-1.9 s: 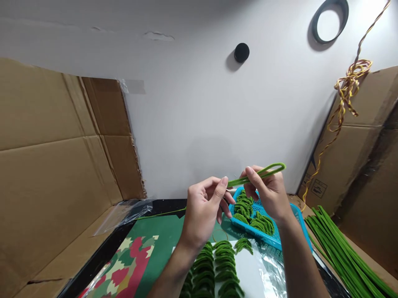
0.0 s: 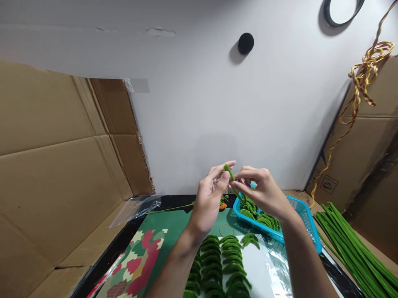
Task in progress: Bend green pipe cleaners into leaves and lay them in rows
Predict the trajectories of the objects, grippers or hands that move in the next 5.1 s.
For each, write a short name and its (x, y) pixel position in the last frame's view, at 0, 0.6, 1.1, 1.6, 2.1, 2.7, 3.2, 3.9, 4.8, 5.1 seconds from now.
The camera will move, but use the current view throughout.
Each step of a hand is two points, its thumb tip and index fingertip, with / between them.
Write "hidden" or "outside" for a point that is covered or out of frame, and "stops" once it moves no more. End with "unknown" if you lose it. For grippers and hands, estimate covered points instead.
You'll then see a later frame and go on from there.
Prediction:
green pipe cleaner: (233, 180) (246, 164) (240, 170) (239, 175) (243, 173) (244, 173) (244, 173) (246, 176) (245, 181) (243, 174)
left hand: (230, 171)/(237, 165) (232, 171)/(234, 185) (214, 167)/(227, 166) (213, 171)/(226, 171) (221, 169)/(227, 184) (221, 169)/(219, 189) (219, 169)/(232, 174) (234, 174)/(235, 176) (236, 176)/(231, 186) (234, 174)/(227, 185)
right hand: (230, 182)/(230, 188) (242, 165)/(242, 168) (239, 168)/(237, 173) (236, 176)/(231, 178) (242, 173)/(240, 175) (243, 173)/(242, 176) (241, 173)/(242, 177) (245, 177)/(242, 180) (247, 183)/(244, 183) (244, 177)/(244, 178)

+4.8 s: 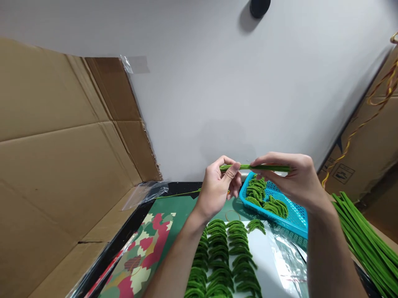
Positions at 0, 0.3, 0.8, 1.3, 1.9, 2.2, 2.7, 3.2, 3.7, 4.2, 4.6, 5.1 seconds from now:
green pipe cleaner: (254, 167) (251, 160) (248, 161) (241, 161) (240, 163) (241, 162) (240, 164) (241, 166) (244, 169) (245, 172) (245, 173) (243, 167)
left hand: (244, 161)/(237, 172) (242, 160)/(234, 171) (241, 159)/(234, 171) (238, 160)/(234, 170) (241, 163)/(236, 172) (242, 164)/(238, 172) (240, 163)/(237, 169) (241, 165)/(237, 170) (245, 169)/(242, 172) (247, 171)/(244, 174) (250, 174)/(247, 178) (246, 167)/(241, 171)
right hand: (256, 169)/(253, 169) (252, 163)/(252, 164) (250, 162)/(253, 167) (243, 165)/(243, 172) (244, 171)/(241, 176) (245, 169)/(243, 174) (246, 167)/(244, 170) (250, 167)/(247, 168) (252, 171)/(247, 175) (251, 175)/(246, 176) (249, 179)/(240, 177) (248, 173)/(243, 157)

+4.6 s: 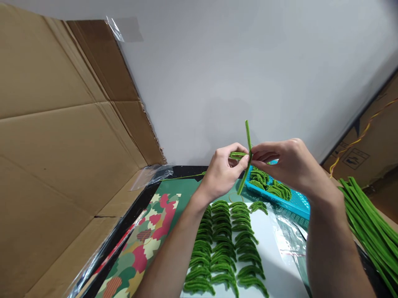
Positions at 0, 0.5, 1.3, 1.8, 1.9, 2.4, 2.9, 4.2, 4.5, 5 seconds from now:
green pipe cleaner: (249, 155) (247, 148) (244, 147) (247, 148) (249, 149) (244, 145) (246, 147) (249, 148) (246, 149) (242, 149)
left hand: (255, 156)/(251, 160) (252, 148)/(245, 152) (247, 148)/(243, 151) (243, 152)/(247, 154) (244, 155)/(250, 157) (248, 145)/(242, 150) (251, 147)/(245, 151) (248, 152)/(251, 154) (249, 151)/(245, 159) (246, 155)/(247, 160)
right hand: (253, 162)/(244, 159) (253, 155)/(248, 137) (252, 148)/(243, 151) (242, 150)/(250, 161) (245, 148)/(252, 162) (253, 145)/(247, 145) (256, 147)/(245, 147) (250, 148)/(248, 151) (250, 149)/(246, 152) (246, 148)/(244, 156)

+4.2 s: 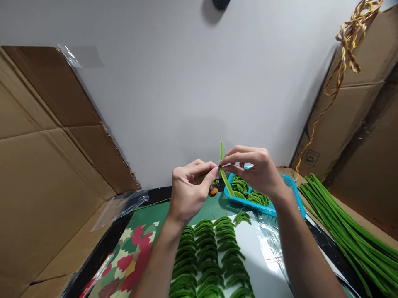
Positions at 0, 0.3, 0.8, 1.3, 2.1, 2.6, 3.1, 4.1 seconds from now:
green pipe cleaner: (221, 167) (219, 168) (213, 170) (221, 171) (225, 157) (227, 156) (227, 160) (224, 161)
left hand: (221, 170)/(224, 172) (221, 170)/(219, 178) (217, 175)/(219, 180) (217, 176)/(224, 176) (219, 165)/(217, 170) (220, 164)/(217, 167) (218, 166)/(214, 176) (207, 156)/(214, 166)
right hand: (222, 167)/(220, 170) (222, 168)/(218, 171) (216, 169)/(216, 176) (218, 170)/(225, 179) (223, 154)/(231, 164) (222, 150)/(230, 166) (222, 154)/(232, 170) (223, 159)/(226, 166)

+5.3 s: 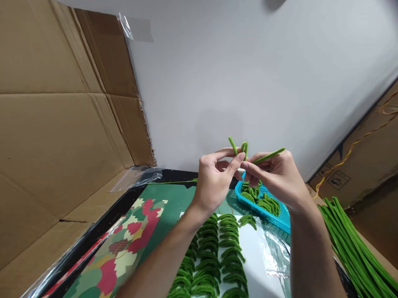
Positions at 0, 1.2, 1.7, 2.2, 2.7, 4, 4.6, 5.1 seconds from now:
green pipe cleaner: (244, 154) (247, 158) (241, 154) (238, 152) (238, 154) (248, 162) (243, 157) (237, 153)
left hand: (248, 154)/(246, 153) (254, 158)/(251, 163) (249, 152)/(242, 164) (246, 151)/(241, 163) (248, 154)/(238, 167) (262, 171)/(255, 177) (251, 158)/(245, 167) (250, 153)/(242, 160)
right hand: (238, 165)/(244, 175) (258, 150)/(254, 144) (251, 154)/(241, 154) (248, 154)/(243, 144) (250, 154)/(242, 156) (257, 154)/(252, 151) (258, 156)/(250, 160) (249, 160)/(247, 168)

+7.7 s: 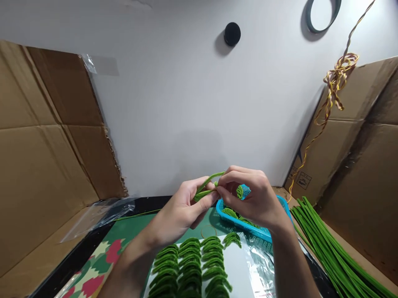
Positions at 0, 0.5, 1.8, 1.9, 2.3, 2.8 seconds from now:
green pipe cleaner: (207, 186) (205, 188) (201, 180) (202, 180) (201, 183) (199, 186)
left hand: (222, 198)/(216, 200) (222, 201)/(217, 200) (213, 177)/(213, 178) (213, 178)/(213, 183) (213, 185)/(209, 201) (212, 185)/(206, 202)
right hand: (217, 190)/(216, 196) (216, 192)/(212, 195) (215, 188)/(216, 198) (214, 190)/(216, 199) (219, 184)/(204, 178) (215, 193)/(205, 177)

